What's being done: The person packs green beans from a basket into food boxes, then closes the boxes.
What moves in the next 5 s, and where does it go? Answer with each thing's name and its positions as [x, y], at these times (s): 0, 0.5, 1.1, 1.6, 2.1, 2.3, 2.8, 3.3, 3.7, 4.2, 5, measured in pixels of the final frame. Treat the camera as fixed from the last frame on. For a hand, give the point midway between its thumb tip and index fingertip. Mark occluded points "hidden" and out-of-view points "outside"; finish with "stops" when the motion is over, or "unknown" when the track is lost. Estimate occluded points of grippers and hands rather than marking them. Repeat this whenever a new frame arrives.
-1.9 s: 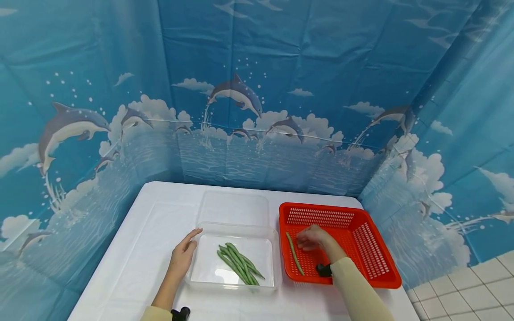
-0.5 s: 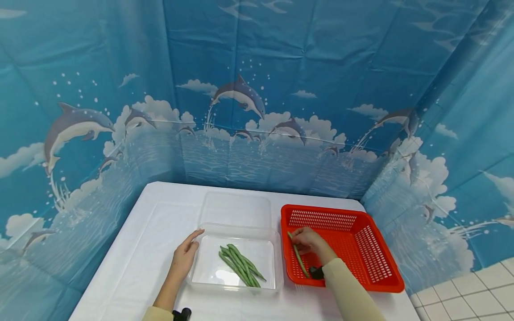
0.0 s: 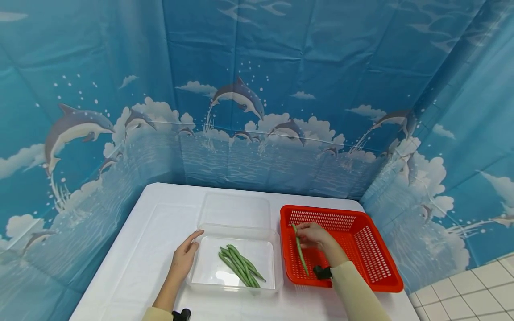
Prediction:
green bean: [300, 251] [289, 236] [254, 245] [236, 260] [236, 264] [236, 264] [237, 264] hidden hidden hidden hidden
left hand: [207, 236] [207, 236] [207, 236] [207, 236] [207, 236] [207, 236] [207, 236] [207, 236] [200, 215] [204, 200] [216, 201]
right hand: [303, 231] [292, 217] [255, 228] [235, 250] [234, 256] [235, 257] [236, 257] [240, 239] [260, 207] [275, 202] [273, 205]

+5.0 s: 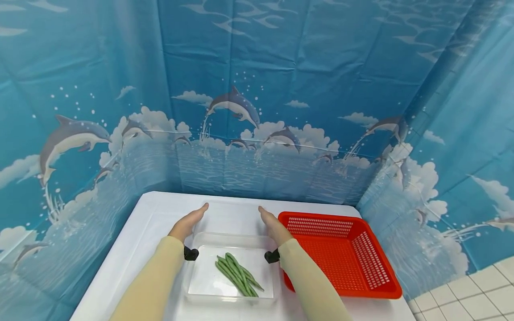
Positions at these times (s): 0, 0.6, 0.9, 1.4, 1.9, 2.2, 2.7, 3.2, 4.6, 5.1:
translucent plastic box lid: [233, 222] [233, 222] [233, 220] [230, 204] [231, 200] [229, 216] [232, 217] [232, 239] [236, 263] [235, 264]
left hand: [212, 208] [212, 210] [211, 207] [204, 193] [199, 194] [193, 208] [192, 214] [204, 234] [213, 267] [211, 269]
right hand: [270, 211] [274, 212] [274, 208] [276, 196] [282, 202] [283, 220] [288, 221] [278, 243] [275, 270] [273, 271]

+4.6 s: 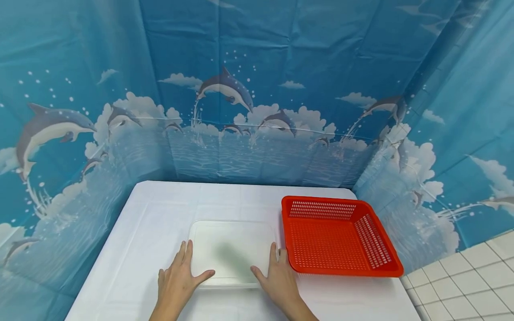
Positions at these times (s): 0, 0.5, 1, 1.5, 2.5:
left hand: [209, 256] [208, 257] [207, 250] [219, 230] [220, 247]
right hand: [272, 256] [270, 257] [269, 253] [261, 230] [260, 247]

